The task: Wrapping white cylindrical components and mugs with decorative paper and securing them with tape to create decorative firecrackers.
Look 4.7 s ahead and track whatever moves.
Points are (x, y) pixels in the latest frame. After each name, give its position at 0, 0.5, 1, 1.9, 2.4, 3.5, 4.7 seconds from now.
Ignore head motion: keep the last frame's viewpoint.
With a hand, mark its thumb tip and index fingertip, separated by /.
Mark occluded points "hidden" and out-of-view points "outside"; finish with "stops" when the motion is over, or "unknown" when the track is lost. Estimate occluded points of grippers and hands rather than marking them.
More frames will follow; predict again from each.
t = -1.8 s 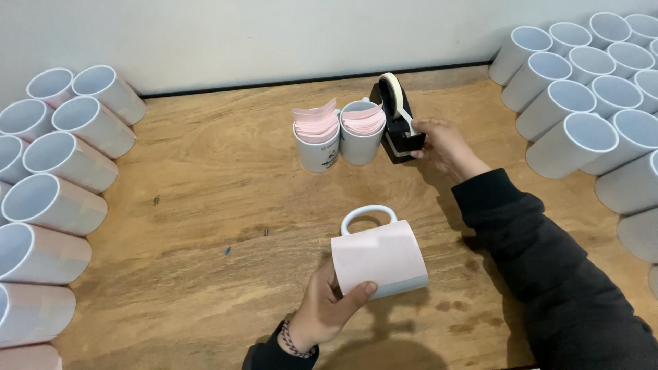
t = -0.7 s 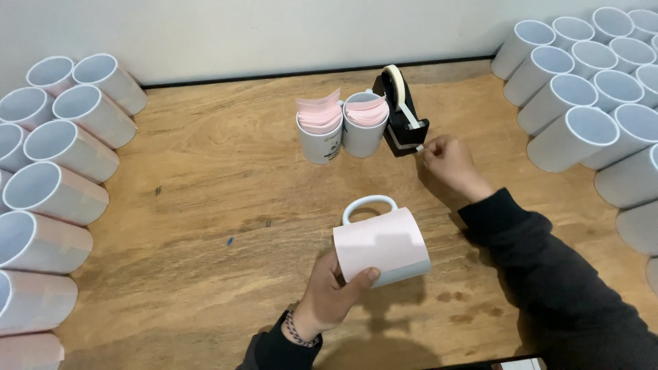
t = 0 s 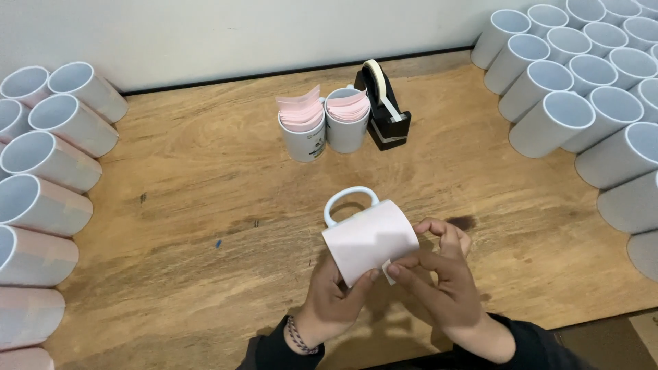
white mug: (370, 241) (363, 239) (372, 242) (377, 255) (333, 234) (336, 229) (337, 231)
left hand: (375, 272)/(375, 244) (377, 272)/(377, 242) (375, 273)/(370, 241) (360, 266)/(365, 234) (322, 250)/(329, 218) (325, 240)/(334, 217) (327, 242)/(336, 222)
right hand: (393, 269)/(391, 273) (388, 264)/(388, 271) (389, 275)/(419, 275) (398, 292)/(387, 216) (377, 158)/(366, 166) (340, 95)/(342, 100) (340, 93)/(347, 101)

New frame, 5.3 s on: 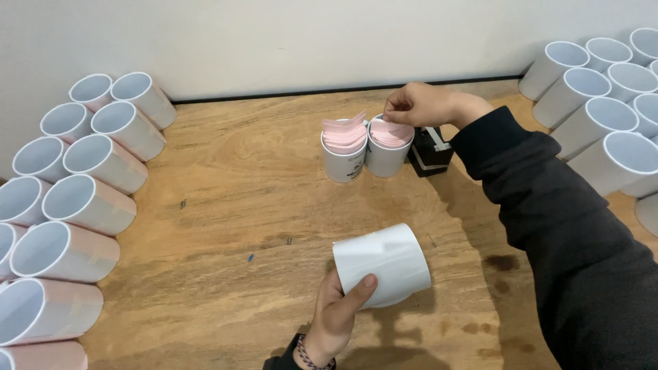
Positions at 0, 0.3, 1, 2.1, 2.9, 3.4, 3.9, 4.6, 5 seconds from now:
white mug: (381, 265) (382, 266) (383, 269) (389, 278) (417, 294) (425, 295) stops
pink paper sheet: (391, 124) (387, 120) (385, 117) (443, 253) (417, 295) (431, 299) stops
left hand: (371, 277)/(381, 253) (371, 277)/(379, 254) (374, 283)/(386, 256) (357, 275)/(385, 252) (413, 314)/(411, 272) (419, 320)/(419, 279) (418, 309)/(418, 272) stops
right hand: (384, 117)/(392, 127) (387, 110)/(391, 118) (398, 111)/(383, 120) (449, 232)/(434, 225) (451, 326)/(440, 278) (456, 331)/(456, 275) (455, 328)/(450, 272) stops

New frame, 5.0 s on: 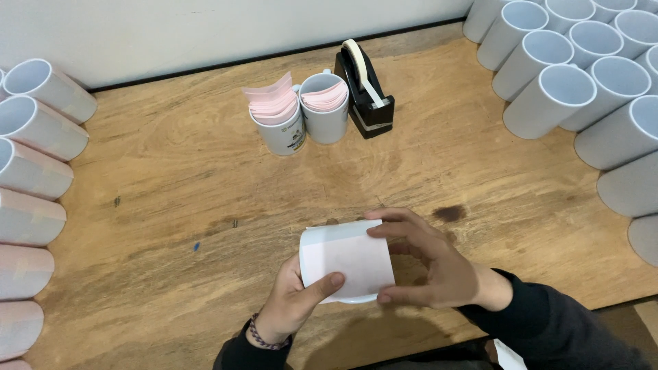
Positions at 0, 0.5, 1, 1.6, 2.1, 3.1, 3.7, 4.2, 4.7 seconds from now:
white mug: (347, 259) (347, 259) (346, 259) (344, 259) (342, 258) (340, 252) (333, 251) (329, 251) (326, 248)
pink paper sheet: (358, 265) (359, 264) (357, 264) (354, 263) (352, 260) (346, 258) (338, 256) (335, 256) (332, 252)
small piece of tape: hidden hidden hidden hidden hidden hidden (376, 99) (380, 104) (381, 115)
left hand: (342, 275)/(347, 238) (339, 275)/(347, 240) (339, 273)/(347, 237) (337, 270)/(344, 233) (335, 267)/(341, 231) (328, 263)/(333, 233) (317, 261)/(325, 229) (317, 261)/(325, 230) (313, 260)/(320, 226)
right hand: (379, 297)/(369, 235) (377, 292)/(369, 235) (376, 292)/(367, 233) (375, 291)/(367, 232) (376, 291)/(363, 219) (401, 221)/(382, 171) (380, 92)/(383, 101) (381, 96)/(385, 96) (380, 109)/(389, 121)

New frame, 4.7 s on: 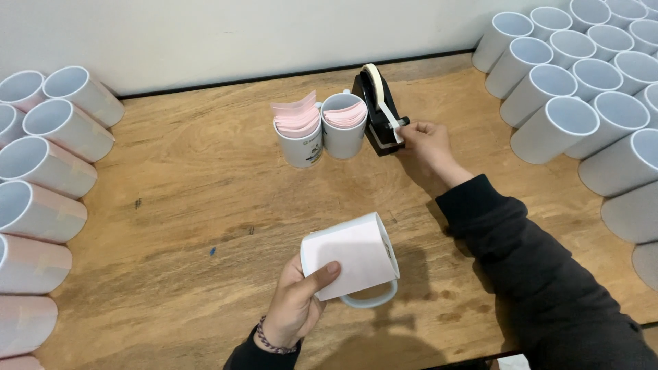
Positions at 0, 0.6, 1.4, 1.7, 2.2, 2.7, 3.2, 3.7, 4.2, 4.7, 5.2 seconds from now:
white mug: (349, 256) (345, 252) (353, 258) (351, 258) (348, 257) (344, 254) (346, 258) (356, 265) (359, 268) (360, 270) (370, 281)
pink paper sheet: (354, 260) (348, 256) (360, 265) (359, 265) (353, 264) (349, 260) (350, 262) (360, 270) (362, 274) (363, 275) (371, 293)
small piece of tape: (398, 135) (404, 157) (387, 307) (372, 300) (366, 297) (357, 288) hidden hidden hidden hidden hidden
left hand: (337, 265)/(342, 234) (332, 259)/(334, 229) (342, 274)/(346, 238) (345, 274)/(351, 239) (346, 279)/(348, 243) (337, 270)/(340, 236) (335, 269)/(340, 233) (342, 277)/(348, 244) (346, 283)/(351, 246) (349, 287)/(355, 245) (359, 306)/(369, 265)
right hand: (397, 129)/(406, 140) (407, 154)/(407, 159) (393, 305)/(390, 305) (380, 300)/(379, 303) (371, 291)/(372, 291) (363, 285)/(379, 281) (362, 294)/(403, 276) (360, 291)/(398, 250) (379, 287)/(393, 238) (383, 288)/(394, 241) (392, 327)/(388, 267)

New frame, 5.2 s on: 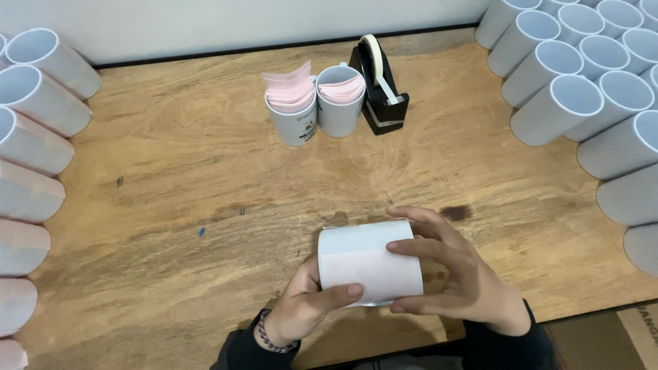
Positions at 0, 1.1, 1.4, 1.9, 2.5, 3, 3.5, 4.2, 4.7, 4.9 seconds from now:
white mug: (370, 263) (366, 259) (366, 258) (361, 256) (357, 254) (357, 254) (350, 246) stops
pink paper sheet: (371, 275) (370, 271) (369, 271) (367, 272) (363, 269) (363, 269) (367, 282) (364, 238) (359, 254) (358, 257)
small piece of tape: hidden hidden hidden hidden hidden hidden hidden (383, 264) (372, 285) (372, 287)
left hand: (359, 289)/(369, 247) (350, 264)/(368, 246) (350, 265)/(370, 250) (348, 258)/(364, 251) (345, 253)/(359, 253) (344, 253)/(361, 245) (307, 248)/(336, 234) (305, 220)/(345, 217) (339, 249)/(346, 222) (344, 251)/(349, 225)
right hand: (392, 310)/(391, 249) (384, 298)/(384, 244) (386, 299)/(390, 249) (379, 298)/(387, 251) (375, 296)/(384, 251) (376, 296)/(382, 251) (379, 291)/(383, 267) (385, 233)/(389, 240) (374, 251)/(403, 265) (373, 256)/(395, 267)

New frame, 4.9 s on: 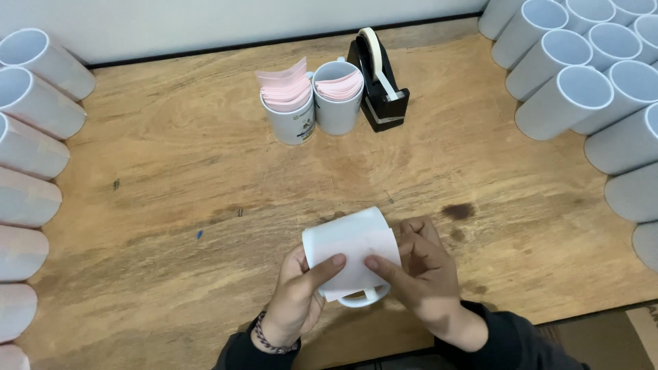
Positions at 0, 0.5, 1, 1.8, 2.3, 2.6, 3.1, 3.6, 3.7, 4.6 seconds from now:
right hand: (372, 261)/(394, 273) (376, 263)/(409, 256) (373, 265)/(409, 251) (375, 268)/(398, 246) (373, 265)/(387, 249) (373, 266)/(386, 247) (373, 268)/(387, 247) (368, 285)/(384, 241) (367, 285)/(384, 243) (366, 292)/(382, 243)

